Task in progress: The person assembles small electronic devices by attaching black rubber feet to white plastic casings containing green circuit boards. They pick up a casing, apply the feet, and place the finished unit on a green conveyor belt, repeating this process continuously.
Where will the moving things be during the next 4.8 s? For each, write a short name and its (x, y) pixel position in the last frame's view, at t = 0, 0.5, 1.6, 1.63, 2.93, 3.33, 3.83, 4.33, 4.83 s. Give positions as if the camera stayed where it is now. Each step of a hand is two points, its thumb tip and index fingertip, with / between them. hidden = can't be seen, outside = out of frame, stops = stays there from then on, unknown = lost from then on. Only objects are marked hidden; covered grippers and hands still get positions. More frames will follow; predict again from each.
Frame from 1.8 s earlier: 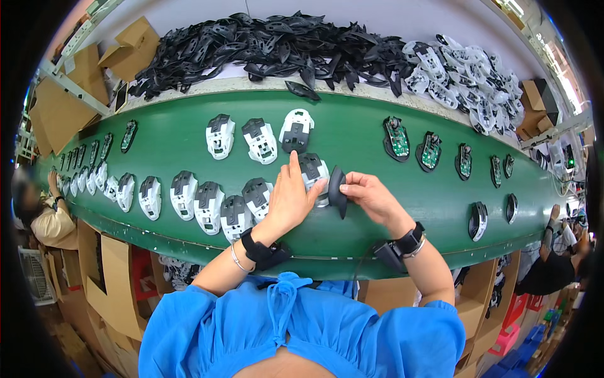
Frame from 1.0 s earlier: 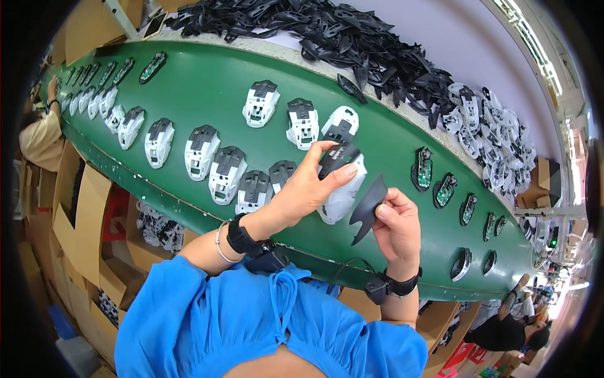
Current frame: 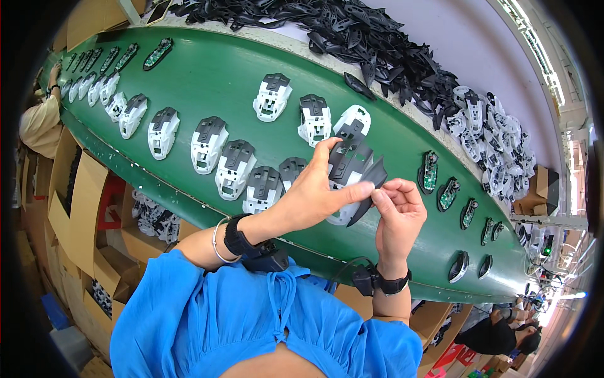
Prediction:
white and black mouse casing: (349, 180) (345, 174) (345, 190) (344, 189) (273, 137) (259, 131) (262, 113) (251, 110) (235, 108)
black curved side panel: (369, 189) (366, 176) (345, 217) (344, 218) hidden hidden (265, 155) hidden hidden
black curved side panel: (360, 86) (360, 86) (360, 86) (360, 86) (360, 86) (352, 89) (368, 95) (338, 154) (332, 139)
left hand: (365, 185)/(342, 143) (361, 180)/(345, 135) (325, 232)/(343, 164) (325, 233)/(341, 164) (273, 127)/(295, 131) (255, 126)/(282, 126) (264, 108)/(289, 109) (287, 119)/(290, 105) (285, 123)/(285, 102)
right hand: (375, 194)/(389, 183) (347, 211)/(355, 179) (333, 222)/(371, 153) (331, 222)/(370, 152) (298, 154)/(295, 119) (367, 93)/(362, 88) (364, 101)/(359, 97) (324, 154)/(321, 143) (314, 159)/(318, 144)

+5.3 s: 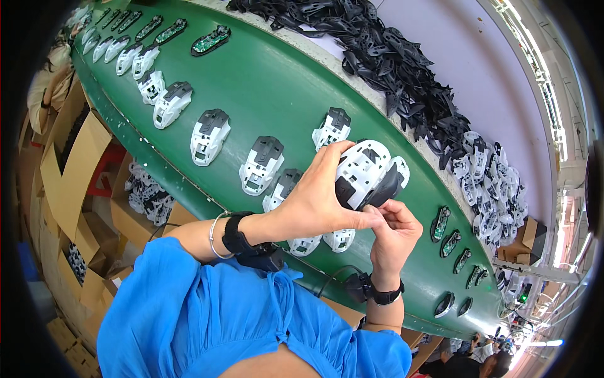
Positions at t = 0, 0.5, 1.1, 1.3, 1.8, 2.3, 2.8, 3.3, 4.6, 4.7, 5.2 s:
white and black mouse casing: (362, 175) (405, 207) (403, 207) (423, 207) (381, 228) (443, 266) (449, 285) stops
white and black mouse casing: (399, 173) (399, 173) (399, 173) (399, 173) (399, 173) (399, 173) (399, 173) (360, 155) (381, 175) (376, 179) (372, 179)
white and black mouse casing: (373, 164) (373, 164) (373, 164) (373, 164) (373, 164) (373, 164) (373, 164) (333, 142) (390, 154) stops
white and black mouse casing: (332, 129) (332, 129) (332, 129) (332, 129) (332, 129) (332, 129) (332, 129) (319, 102) (338, 103) stops
white and black mouse casing: (339, 236) (339, 236) (339, 236) (339, 236) (339, 236) (350, 233) (310, 159) (309, 124) stops
white and black mouse casing: (305, 242) (305, 242) (305, 242) (305, 242) (305, 242) (316, 219) (267, 179) (274, 139) stops
white and black mouse casing: (282, 190) (282, 190) (282, 190) (282, 190) (282, 190) (282, 190) (238, 146) stops
white and black mouse casing: (261, 165) (261, 165) (261, 165) (261, 165) (261, 165) (261, 165) (215, 132) (205, 131) stops
white and black mouse casing: (210, 137) (210, 137) (210, 137) (210, 137) (210, 137) (210, 137) (189, 119) (176, 121) stops
white and black mouse casing: (172, 104) (172, 104) (172, 104) (172, 104) (172, 104) (172, 104) (171, 103) (158, 105) stops
black curved side panel: (384, 188) (353, 230) (330, 220) (347, 209) (339, 224) hidden hidden hidden hidden hidden hidden
black curved side panel: hidden hidden hidden hidden hidden hidden hidden hidden (395, 192) (394, 191) (408, 197)
left hand: (374, 214)/(350, 146) (335, 235)/(356, 172) (335, 235)/(349, 172) (333, 228)/(339, 175) (323, 233)/(328, 212) (328, 272)/(358, 253) (280, 177)/(304, 171) (321, 194)/(356, 184) (397, 154)/(385, 159) (383, 167)/(376, 162) (378, 166)/(366, 147)
right hand: (367, 211)/(377, 203) (368, 232)/(381, 169) (355, 218)/(368, 175) (381, 207)/(386, 168) (344, 232)/(345, 199) (430, 259)/(451, 256) (403, 213)/(421, 201) (368, 154)/(383, 141) (397, 199)/(404, 197) (398, 200)/(403, 199) (411, 206)/(410, 199)

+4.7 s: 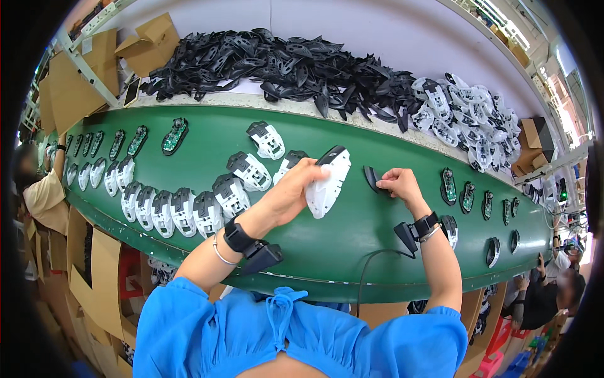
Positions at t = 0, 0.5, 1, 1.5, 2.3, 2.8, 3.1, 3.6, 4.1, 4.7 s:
white and black mouse casing: (327, 181) (317, 184) (308, 178) (307, 173) (306, 170) (310, 202) (306, 202) (301, 211) (313, 216) (298, 203)
black curved side panel: (373, 180) (362, 180) (334, 183) (336, 177) (333, 172) (328, 227) (321, 233) (318, 247) (328, 250) (306, 244)
left hand: (327, 169)/(327, 167) (315, 172)/(307, 161) (304, 170)/(297, 156) (322, 219)/(293, 143) (319, 214)/(294, 144) (304, 253)/(310, 171) (296, 248)/(304, 174) (295, 264)/(289, 185) (307, 269)/(294, 195) (283, 255)/(291, 177)
right hand: (380, 185)/(384, 181) (368, 186)/(366, 180) (338, 190)/(341, 183) (341, 186)/(344, 175) (317, 201)/(322, 164) (327, 233)/(333, 153) (327, 232)/(323, 156) (313, 264)/(324, 163) (310, 273)/(322, 162) (318, 258)/(316, 155)

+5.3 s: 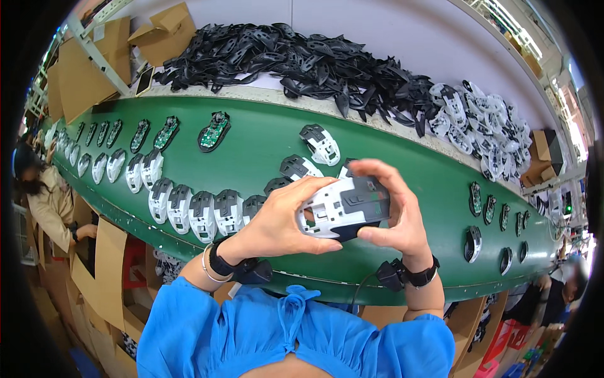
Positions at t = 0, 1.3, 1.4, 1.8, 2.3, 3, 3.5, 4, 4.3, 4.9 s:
white and black mouse casing: (343, 206) (268, 164) (273, 166) (267, 167) (301, 209) (284, 192) (265, 182) (260, 180) (276, 181) (262, 209)
black curved side panel: (351, 231) hidden hidden (274, 190) (277, 202) (284, 223) hidden hidden hidden hidden
black curved side panel: hidden hidden hidden (349, 96) (345, 180) (350, 193) (330, 209) (325, 189) (320, 183) (276, 236)
left hand: (335, 249)/(337, 182) (264, 162)/(290, 158) (266, 161)/(286, 158) (255, 166)/(278, 158) (308, 243)/(319, 182) (287, 191)/(293, 164) (290, 199)/(281, 159) (293, 214)/(270, 155) (298, 222)/(263, 157) (277, 248)/(268, 179)
right hand: (355, 231)/(365, 165) (285, 186)/(281, 149) (298, 136)/(300, 121) (351, 100)/(356, 103) (350, 172)/(345, 172) (356, 191)/(357, 173) (334, 207)/(342, 184) (324, 201)/(334, 179) (310, 209)/(326, 179) (282, 231)/(281, 172)

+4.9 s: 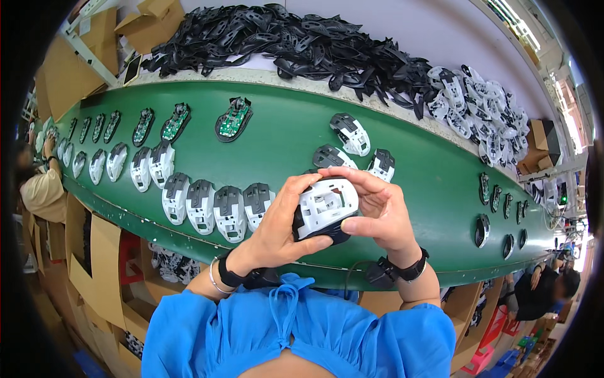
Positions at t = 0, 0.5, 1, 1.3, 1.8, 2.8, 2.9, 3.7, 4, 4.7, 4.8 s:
white and black mouse casing: (326, 208) (330, 198) (339, 209) (341, 216) (455, 227) stops
white and black mouse casing: (380, 167) (380, 167) (380, 167) (380, 167) (380, 167) (339, 149) (342, 155) (316, 173) (303, 177) (284, 171) (294, 164)
white and black mouse casing: (312, 197) (312, 197) (312, 197) (312, 197) (325, 189) (274, 143) stops
white and black mouse casing: hidden hidden hidden hidden (293, 208) (245, 161) stops
black curved side panel: (332, 232) (333, 219) (341, 221) (340, 227) hidden hidden hidden hidden hidden hidden hidden
black curved side panel: hidden hidden hidden hidden hidden (379, 88) (380, 90) (366, 173) (357, 174) (348, 174) (347, 172)
left hand: (328, 242)/(318, 175) (330, 236)/(320, 173) (322, 244)/(328, 190) (329, 242)/(336, 206) (346, 238)/(367, 208) (343, 176)/(331, 145) (345, 180)/(334, 148) (323, 162)/(333, 160) (312, 158)/(330, 161) (319, 171)/(318, 151) (327, 199)/(311, 147)
right hand: (344, 227)/(333, 168) (350, 203)/(343, 164) (346, 229)/(335, 186) (349, 232)/(339, 200) (452, 224)/(473, 216) (380, 96)/(385, 93) (381, 97)/(386, 94) (374, 179)/(374, 168) (361, 185)/(364, 173) (351, 185)/(355, 174) (349, 185)/(353, 172)

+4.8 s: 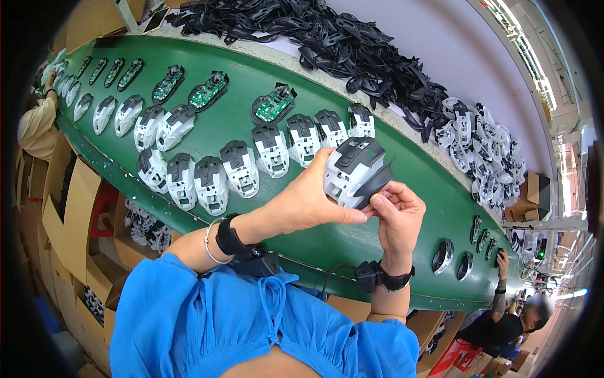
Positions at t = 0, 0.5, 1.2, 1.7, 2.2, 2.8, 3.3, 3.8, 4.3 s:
white and black mouse casing: (353, 173) (355, 170) (348, 204) (326, 192) (315, 142) (258, 145) (258, 123) (253, 136) (253, 134)
black curved side panel: (375, 185) (376, 180) (342, 231) (336, 219) hidden hidden (274, 173) hidden hidden
black curved side panel: hidden hidden hidden hidden hidden (346, 79) (358, 127) (343, 174) (332, 186)
left hand: (359, 208)/(346, 154) (351, 212)/(342, 142) (315, 242)/(343, 182) (309, 235)/(323, 174) (296, 162)/(314, 155) (282, 161)/(293, 163) (273, 134)/(296, 136) (281, 135)/(294, 135) (282, 140)/(290, 127)
right hand: (374, 197)/(379, 186) (363, 198)/(367, 170) (349, 238)/(363, 169) (345, 217)/(363, 162) (310, 174)/(337, 134) (349, 74)/(348, 75) (369, 131)/(366, 129) (337, 191)/(340, 173) (331, 189)/(330, 177)

